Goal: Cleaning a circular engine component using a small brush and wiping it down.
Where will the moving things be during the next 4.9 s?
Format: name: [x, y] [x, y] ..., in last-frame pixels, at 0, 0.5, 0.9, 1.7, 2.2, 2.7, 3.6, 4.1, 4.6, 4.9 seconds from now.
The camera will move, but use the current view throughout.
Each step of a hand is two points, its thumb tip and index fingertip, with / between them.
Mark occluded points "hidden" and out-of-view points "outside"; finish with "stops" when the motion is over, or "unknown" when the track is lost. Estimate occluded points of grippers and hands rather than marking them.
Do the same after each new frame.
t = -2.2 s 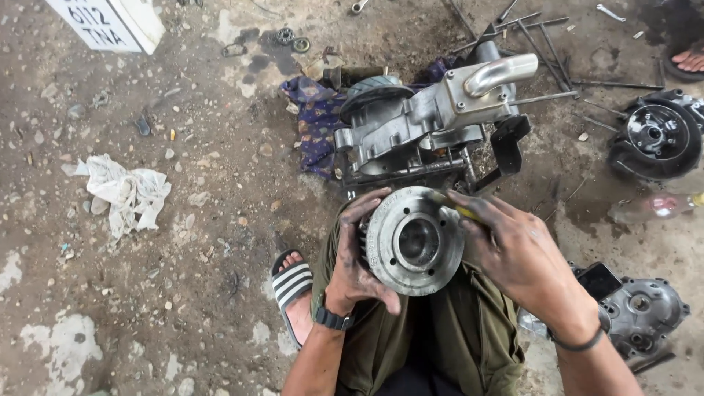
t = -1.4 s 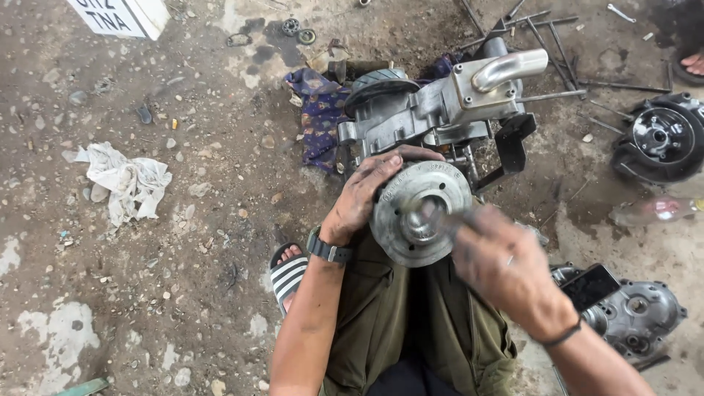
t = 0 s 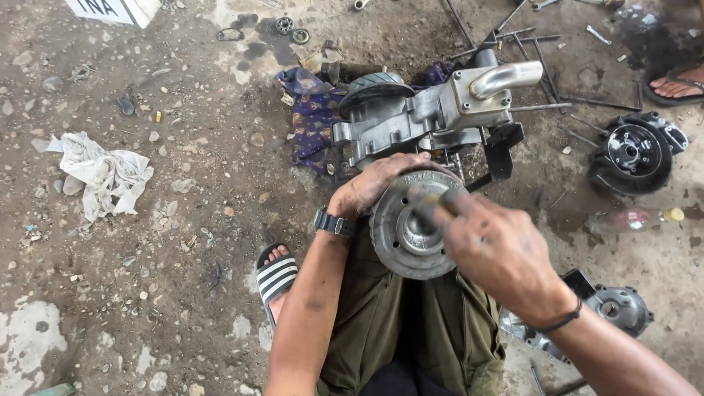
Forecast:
round finned metal cylinder head: [418, 224] [421, 226] [423, 229] [428, 232] [423, 245] [424, 249] [413, 248] [417, 250] stops
small yellow-handled brush: [442, 204] [428, 228] [468, 206] [565, 250] [561, 231] [516, 209] [423, 220] [424, 215] [420, 220] [430, 211]
left hand: [414, 162]/[431, 165] [418, 156]/[433, 165] [373, 147]/[392, 139] [400, 241]/[383, 199] [392, 232]/[393, 197] [421, 296]/[395, 202] [422, 306]/[393, 203] [422, 308]/[393, 205] [421, 305]/[389, 204] [428, 306]/[389, 203]
right hand: [442, 216]/[404, 191] [447, 244]/[441, 220] [499, 230]/[486, 201] [581, 270]/[575, 243] [586, 232]/[604, 224] [635, 177]/[608, 171] [475, 137]/[469, 117] [465, 119]/[457, 123] [460, 128]/[448, 120] [480, 116]/[466, 116]

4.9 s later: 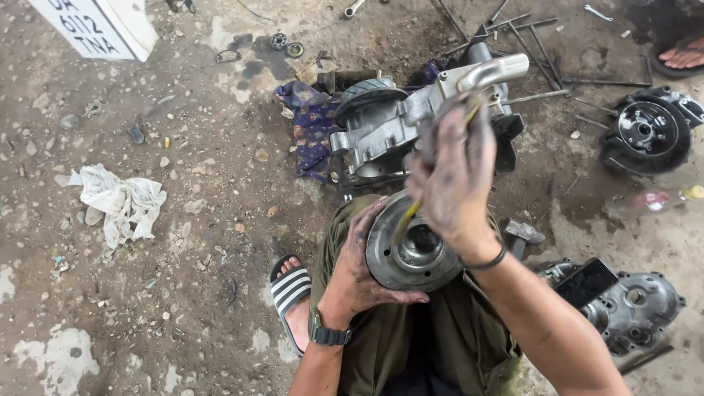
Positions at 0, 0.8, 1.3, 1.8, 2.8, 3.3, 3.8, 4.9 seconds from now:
small yellow-handled brush: [416, 207] [490, 223] [469, 241] [485, 218] [468, 255] [485, 219] [473, 252] [468, 257]
right hand: [453, 110]/[441, 111] [564, 140]/[538, 149] [517, 160]/[482, 175] [562, 140]/[529, 161] [545, 163]/[514, 185] [574, 147]/[546, 169] [557, 175]/[528, 196] [567, 197]/[540, 209]

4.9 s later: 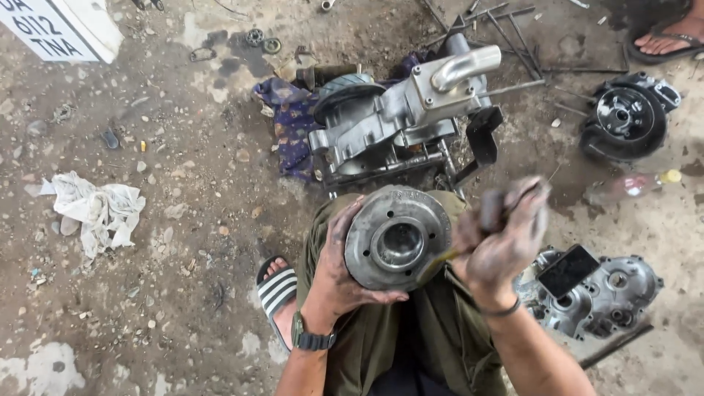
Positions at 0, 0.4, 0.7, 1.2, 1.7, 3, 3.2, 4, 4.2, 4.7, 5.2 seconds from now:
round finned metal cylinder head: [398, 239] [399, 246] [398, 249] [396, 252] [399, 258] [397, 251] [396, 249] [394, 247] [394, 248] [396, 251] [403, 250]
small yellow-handled brush: [449, 255] [469, 232] [467, 240] [462, 242] [468, 224] [479, 233] [486, 261] [424, 273] [433, 255] [426, 273] [427, 276]
left hand: [406, 301]/[359, 206] [421, 313]/[353, 224] [397, 309]/[356, 206] [414, 301]/[355, 235] [410, 314]/[375, 234] [411, 293]/[372, 247] [414, 294]/[368, 246] [406, 285]/[380, 251] [408, 287]/[379, 251] [409, 290]/[377, 257] [420, 303]/[382, 241]
right hand: [548, 191]/[521, 204] [568, 172]/[541, 180] [559, 175]/[534, 187] [549, 169]/[523, 184] [556, 160]/[530, 171] [538, 202]/[527, 205] [531, 259]/[530, 257] [474, 310]/[438, 267] [484, 294]/[464, 272] [493, 314]/[457, 279] [447, 291]/[454, 266]

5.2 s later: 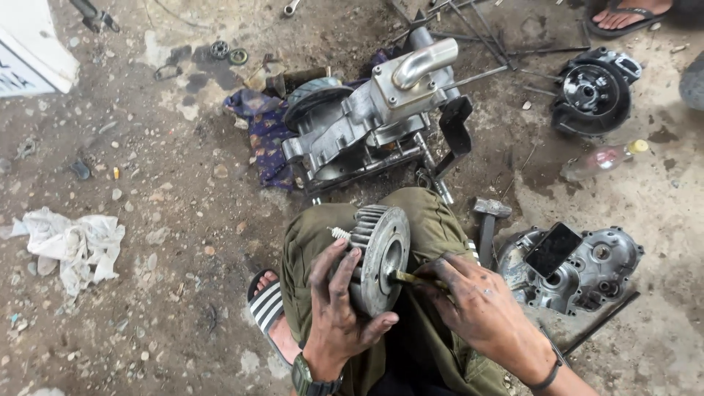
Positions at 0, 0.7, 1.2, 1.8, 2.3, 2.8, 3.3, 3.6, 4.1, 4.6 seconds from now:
small yellow-handled brush: [409, 278] [402, 264] [511, 310] [514, 311] hidden hidden hidden hidden hidden hidden
left hand: [401, 310]/[357, 252] [386, 284]/[373, 236] [384, 289]/[372, 241] [383, 288]/[375, 241] [380, 287]/[374, 241] [374, 288]/[370, 243] [373, 285]/[369, 241] [373, 286]/[370, 238] [369, 285]/[365, 240] [365, 281]/[362, 237]
right hand: [430, 291]/[435, 266] [425, 283]/[405, 258] [427, 283]/[406, 258] [432, 290]/[407, 263] [424, 290]/[404, 273] [418, 299]/[400, 279] [422, 292]/[404, 284] [425, 291]/[401, 290] [414, 304]/[391, 284] [403, 297]/[391, 283]

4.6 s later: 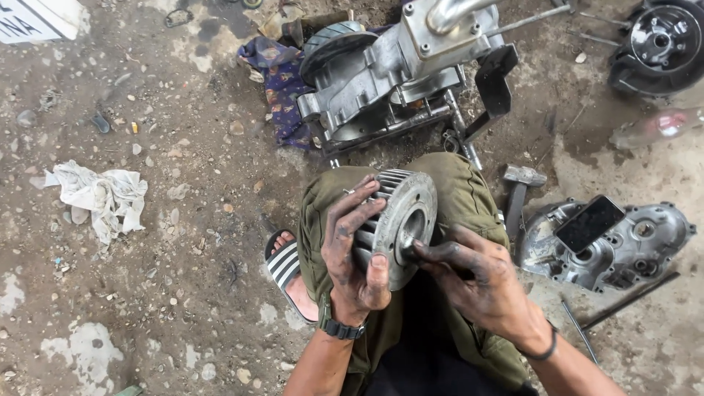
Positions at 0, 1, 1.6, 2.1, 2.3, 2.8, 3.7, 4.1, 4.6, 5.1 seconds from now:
small yellow-handled brush: hidden [526, 236] hidden hidden hidden hidden [524, 247] [410, 240] stops
left hand: [384, 254]/[384, 203] [376, 252]/[380, 197] [382, 256]/[384, 206] [394, 263]/[394, 215] [394, 264]/[394, 216] [391, 263]/[390, 214] [381, 252]/[378, 202] [374, 248]/[373, 198] stops
right hand: [428, 265]/[416, 250] [445, 252]/[425, 259] [440, 265]/[417, 252] [435, 266]/[425, 249] [442, 265]/[428, 244] [445, 252]/[432, 234] [444, 255]/[427, 235] [429, 255]/[415, 242] [427, 254]/[417, 242] [425, 256]/[421, 244]

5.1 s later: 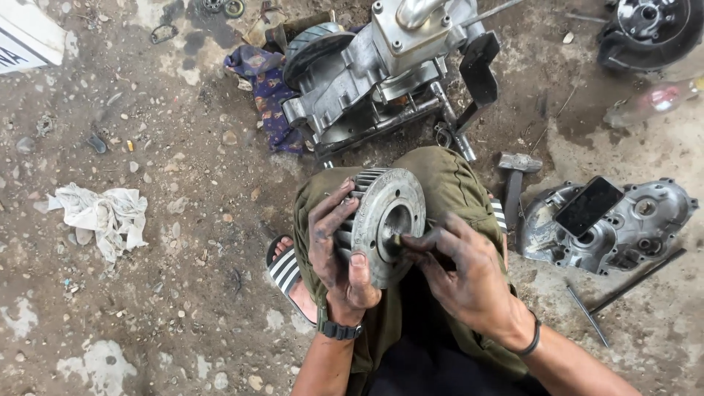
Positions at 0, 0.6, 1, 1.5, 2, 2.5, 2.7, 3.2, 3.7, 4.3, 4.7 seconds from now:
small yellow-handled brush: [398, 241] [397, 234] [406, 221] [408, 232] [405, 240] [406, 237] [417, 217] [412, 226] [408, 240] [416, 237] [459, 256]
left hand: [361, 252]/[358, 200] [365, 256]/[360, 203] [370, 255]/[363, 205] [370, 257]/[364, 206] [368, 260]/[363, 209] [369, 260]/[364, 210] [372, 257]/[366, 209] [369, 259]/[363, 208] [367, 260]/[363, 211] [374, 266]/[370, 217] [367, 264]/[363, 216]
right hand: [416, 254]/[410, 243] [411, 252]/[406, 240] [419, 244]/[413, 226] [420, 254]/[416, 239] [419, 259]/[411, 240] [416, 253]/[414, 240] [426, 242]/[427, 231] [423, 245]/[414, 231] [421, 261]/[411, 240] [435, 260]/[423, 236] [447, 267]/[439, 227]

